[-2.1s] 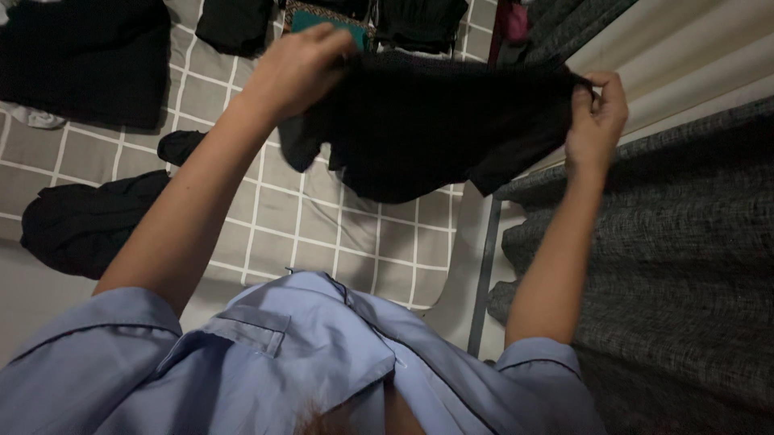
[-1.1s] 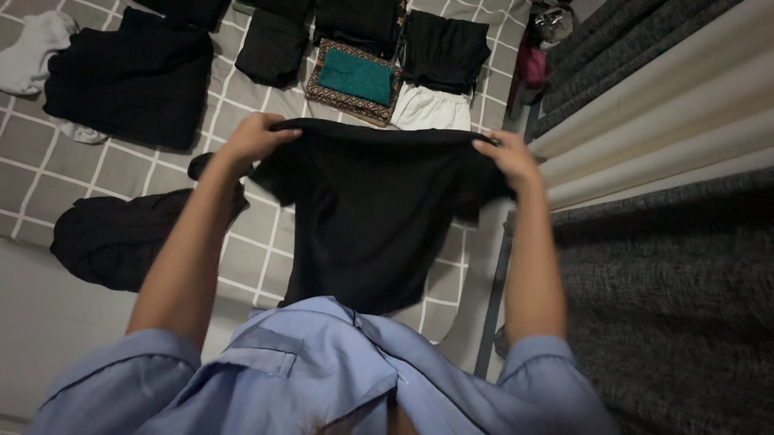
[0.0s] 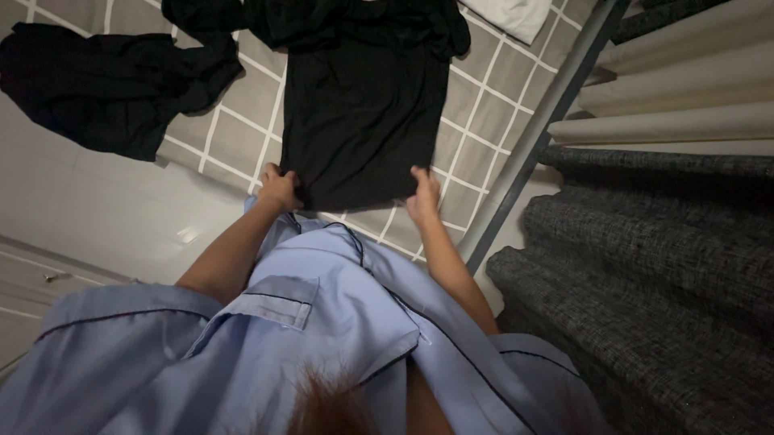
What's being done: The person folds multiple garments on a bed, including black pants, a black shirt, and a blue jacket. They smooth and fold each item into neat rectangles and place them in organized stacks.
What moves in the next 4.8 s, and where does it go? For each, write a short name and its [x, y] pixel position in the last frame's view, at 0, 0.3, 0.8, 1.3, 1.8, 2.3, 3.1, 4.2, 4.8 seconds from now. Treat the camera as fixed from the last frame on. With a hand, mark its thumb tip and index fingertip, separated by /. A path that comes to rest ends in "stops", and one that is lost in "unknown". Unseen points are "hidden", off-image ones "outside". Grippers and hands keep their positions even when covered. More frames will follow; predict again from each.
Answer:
black short-sleeved T-shirt: [363, 103] [359, 94] [364, 89] [374, 95] [372, 99] [362, 103] [357, 107] outside [321, 82]
left hand: [300, 209]/[295, 183] [308, 193]/[300, 183] [274, 129]/[271, 113] [271, 120]/[269, 110] [255, 102]/[261, 100] [265, 94]/[268, 94] [290, 147]/[287, 128] [41, 2]/outside [372, 237]/[373, 230]
right hand: [415, 166]/[412, 160] [414, 134]/[411, 122] [437, 126]/[440, 123] [457, 147]/[464, 131] [440, 148]/[460, 141] [422, 158]/[456, 158] [459, 164]/[462, 158] outside [505, 33]/[486, 28]

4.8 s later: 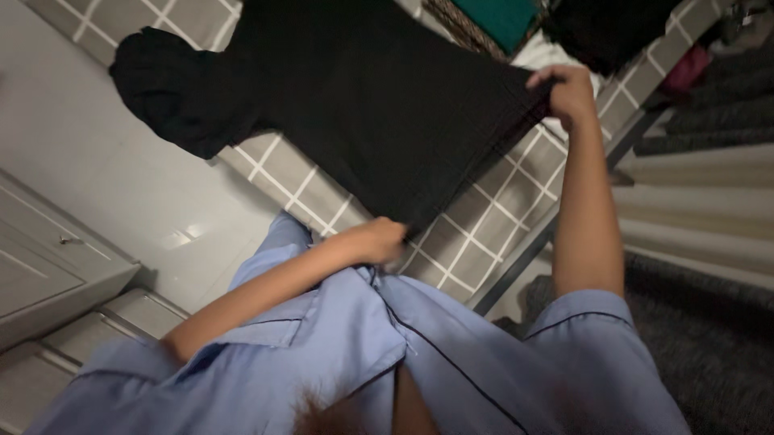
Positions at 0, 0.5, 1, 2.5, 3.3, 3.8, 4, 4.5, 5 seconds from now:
black short-sleeved T-shirt: [375, 97] [393, 138] [404, 143] [413, 110] [455, 92] [452, 93] [448, 104] stops
left hand: [389, 249]/[391, 243] [453, 282]/[445, 275] [308, 135]/[284, 113] [300, 90]/[296, 58] [369, 31]/[363, 3] [337, 44]/[334, 36] [344, 44]/[341, 37] [332, 33]/[330, 34] [340, 44]/[339, 37]
right hand: [551, 89]/[534, 81] [572, 180]/[563, 169] [471, 244]/[478, 252] [469, 251]/[477, 255] [540, 188]/[538, 195] [507, 214]/[507, 225] [503, 217]/[503, 222] [511, 225]/[505, 229] [504, 221]/[494, 229]

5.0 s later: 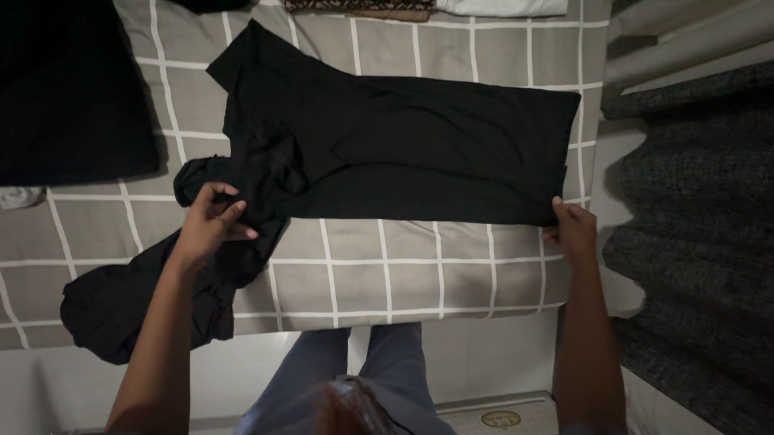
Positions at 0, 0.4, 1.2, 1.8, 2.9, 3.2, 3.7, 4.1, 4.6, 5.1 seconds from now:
black short-sleeved T-shirt: [387, 147] [388, 157] [388, 154] [392, 166] [381, 166] [384, 164] [390, 150] [386, 140] [389, 144] [394, 162]
left hand: [240, 202]/[234, 193] [222, 204]/[218, 201] [241, 210]/[222, 194] [260, 189]/[271, 204] [262, 206]/[266, 189] [266, 207]/[257, 174] [264, 190]/[237, 150] [265, 69]/[233, 34] [272, 47]/[245, 24] [241, 108]/[233, 98]
right hand: [556, 200]/[552, 214] [564, 204]/[566, 221] [564, 213]/[564, 221] [320, 210]/[326, 187] [322, 212]/[324, 188] [326, 209]/[323, 193] [365, 182]/[363, 165] [529, 103]/[549, 72] [546, 89]/[561, 58] [579, 128]/[581, 126]

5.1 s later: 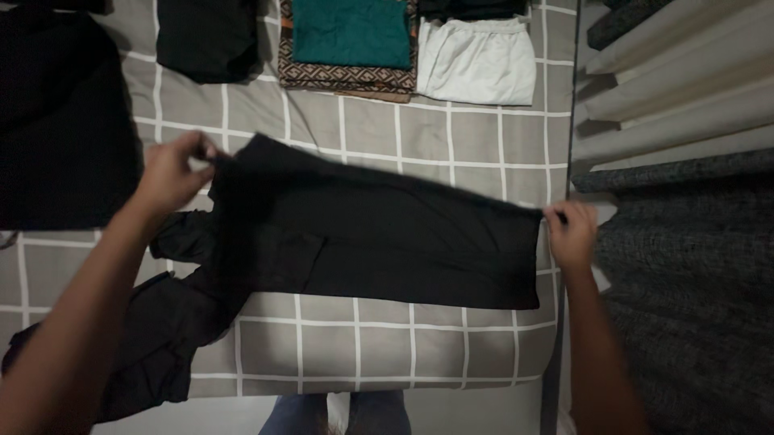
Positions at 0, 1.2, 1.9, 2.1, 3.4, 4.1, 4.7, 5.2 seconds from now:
black short-sleeved T-shirt: [369, 232] [371, 245] [372, 241] [363, 241] [379, 251] [357, 251] [363, 245] [364, 239]
left hand: [219, 169]/[211, 159] [224, 263]/[228, 256] [233, 246]/[234, 233] [244, 234]/[227, 230] [251, 218]/[241, 208] [238, 227]/[224, 211] [370, 257]/[383, 225] [401, 263]/[408, 241]
right hand: [548, 213]/[550, 212] [540, 268]/[531, 266] [531, 255]/[543, 255] [498, 245]/[520, 240] [325, 230]/[338, 212] [454, 233]/[466, 226] [505, 244]/[536, 247] [510, 241]/[520, 251]

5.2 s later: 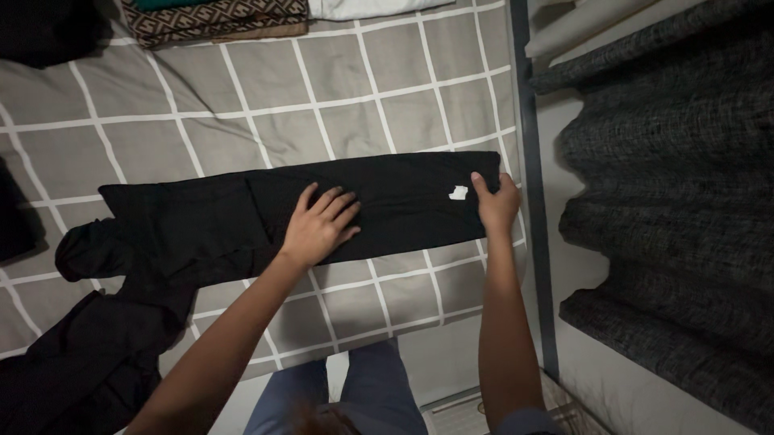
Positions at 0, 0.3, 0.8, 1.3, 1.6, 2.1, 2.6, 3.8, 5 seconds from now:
black short-sleeved T-shirt: [314, 214] [308, 213] [305, 204] [317, 197] [318, 202] [237, 239] [216, 262] [205, 270] [307, 245]
left hand: [355, 228]/[356, 204] [369, 225]/[375, 202] [372, 208]/[375, 196] [367, 214]/[378, 197] [355, 217]/[360, 198] [223, 214]/[273, 199] [150, 269]/[167, 251] [120, 269]/[104, 260] [342, 261]/[317, 217]
right hand: [473, 176]/[488, 183] [473, 170]/[482, 179] [495, 158]/[496, 176] [505, 175]/[501, 166] [485, 193]/[489, 168] [265, 238]/[275, 195] [146, 300]/[134, 254] [262, 239]/[263, 208] [381, 253]/[376, 196]

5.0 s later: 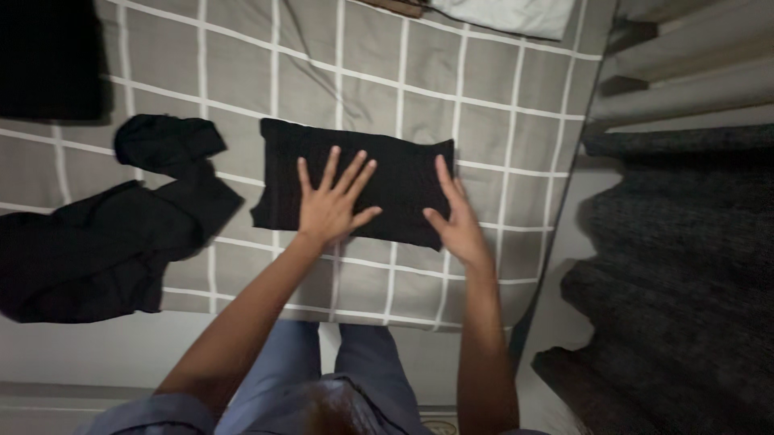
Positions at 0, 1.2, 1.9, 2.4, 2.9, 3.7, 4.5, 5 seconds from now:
black short-sleeved T-shirt: [357, 184] [362, 206] [352, 203] [352, 205] [340, 173] [345, 190] outside outside
left hand: [380, 211]/[372, 162] [325, 182]/[332, 191] [313, 185]/[301, 191] [323, 180]/[314, 174] [284, 166]/[306, 152] [307, 193]/[301, 164] outside outside
right hand: [424, 214]/[441, 159] [315, 238]/[340, 168] [345, 209]/[357, 175] [359, 216]/[369, 194] [340, 226]/[312, 197] [379, 194]/[395, 175] outside outside

